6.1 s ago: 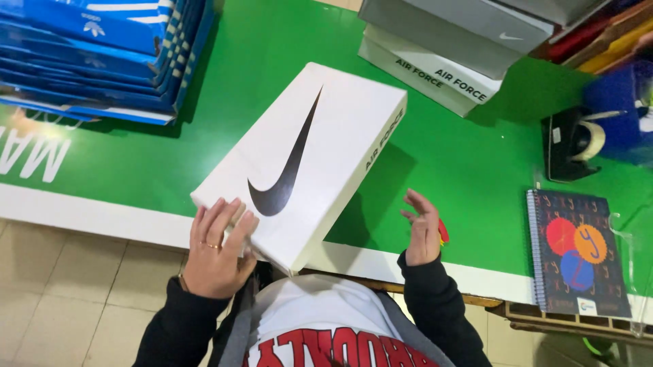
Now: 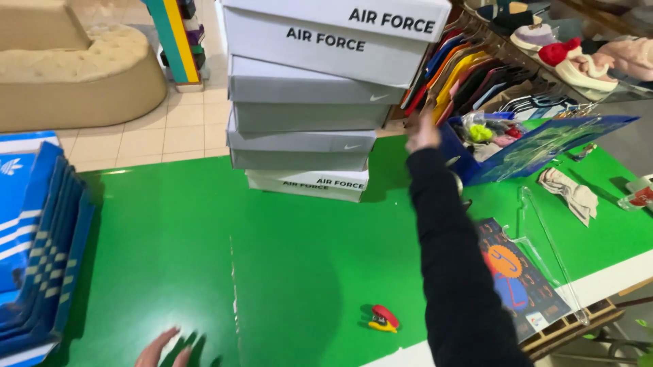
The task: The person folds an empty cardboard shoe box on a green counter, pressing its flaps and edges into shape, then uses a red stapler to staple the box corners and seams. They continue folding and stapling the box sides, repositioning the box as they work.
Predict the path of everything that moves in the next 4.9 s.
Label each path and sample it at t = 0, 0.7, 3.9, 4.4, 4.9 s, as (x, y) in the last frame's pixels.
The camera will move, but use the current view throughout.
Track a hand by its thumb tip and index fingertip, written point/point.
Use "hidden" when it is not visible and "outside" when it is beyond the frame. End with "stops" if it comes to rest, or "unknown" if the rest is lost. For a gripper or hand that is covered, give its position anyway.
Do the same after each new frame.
left hand: (196, 334)/(180, 313) (248, 172)/(237, 150) outside unknown
right hand: (429, 110)/(412, 114) (354, 179)/(365, 161) unknown

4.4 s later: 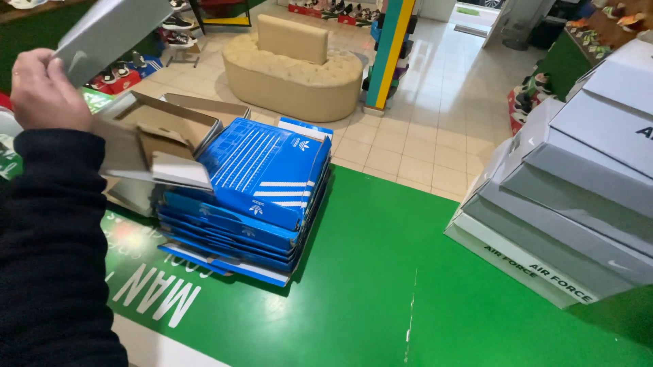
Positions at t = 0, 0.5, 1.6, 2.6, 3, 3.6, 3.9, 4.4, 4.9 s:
grey fold-up shoe box with brown interior: (128, 107) (235, 185) (378, 328) (380, 332) (366, 336) (395, 341) (393, 340) (395, 335) (399, 349)
left hand: (49, 73)/(54, 71) (166, 158)/(173, 151) (258, 342)/(255, 340) (285, 328)/(307, 322) (252, 349)/(255, 306) (269, 340)/(271, 301) outside/(320, 345) outside/(325, 324) outside/(328, 349)

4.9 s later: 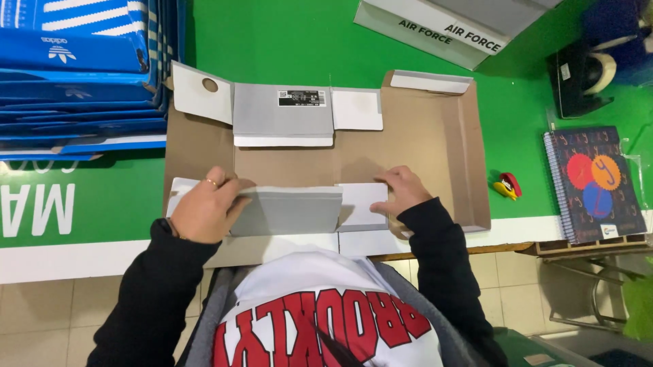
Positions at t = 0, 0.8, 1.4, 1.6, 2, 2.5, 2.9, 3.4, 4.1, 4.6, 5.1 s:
grey fold-up shoe box with brown interior: (326, 158) (330, 164) (322, 163) (326, 162) (330, 165) (328, 158) (336, 158) (342, 158) (339, 158) (342, 158) (338, 150)
left hand: (246, 203)/(249, 181) (258, 261)/(276, 249) (225, 240)/(238, 220) (208, 219)/(191, 195) (213, 215)/(194, 198) (205, 210)/(190, 195) (260, 220)/(267, 214) (289, 228)/(291, 221) (307, 232)/(309, 225) (310, 227)/(310, 223) (318, 220)/(315, 215)
right hand: (374, 207)/(379, 175) (376, 215)/(378, 205) (326, 229)/(323, 223) (324, 236)/(318, 229) (324, 235)/(316, 229) (334, 235)/(321, 222) (332, 234)/(318, 228) (325, 237)/(320, 230) (322, 233)/(297, 177) (363, 286)/(351, 255) (350, 227)/(344, 214)

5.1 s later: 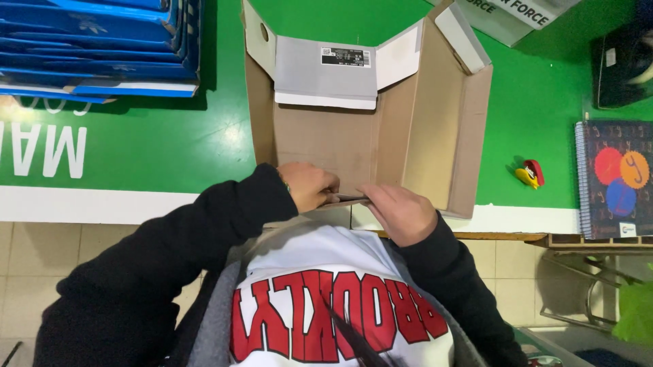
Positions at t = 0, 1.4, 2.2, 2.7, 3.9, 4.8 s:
left hand: (333, 197)/(330, 192) (270, 192)/(275, 190) (277, 202)/(279, 191) (281, 182)/(279, 175) (307, 203)/(317, 180) (311, 207)/(326, 184)
right hand: (368, 207)/(363, 194) (361, 206)/(363, 201) (360, 203)/(363, 195) (358, 196)/(363, 184) (339, 199)/(337, 189) (370, 201)/(368, 193)

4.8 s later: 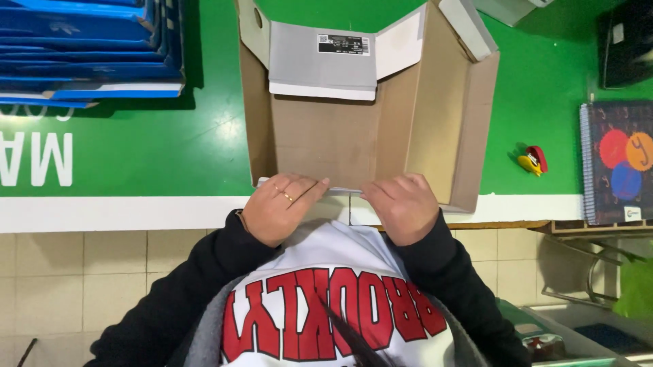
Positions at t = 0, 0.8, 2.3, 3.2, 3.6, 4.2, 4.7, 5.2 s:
grey fold-up shoe box with brown interior: (362, 114) (363, 118) (369, 117) (369, 122) (376, 120) (370, 119) (374, 116) (368, 111)
small red and yellow stapler: (533, 160) (533, 160) (533, 160) (533, 160) (533, 160) (521, 160) (515, 141) (415, 186)
left hand: (305, 206)/(320, 182) (276, 194)/(266, 159) (286, 197)/(294, 183) (348, 207)/(361, 189) (353, 201)/(364, 189) (351, 202)/(361, 189) stops
right hand: (366, 198)/(363, 190) (369, 202)/(355, 184) (407, 206)/(389, 184) (393, 212)/(391, 195) (538, 140)/(556, 126) (503, 161)/(537, 151) (491, 144)/(516, 132) (412, 196)/(413, 177)

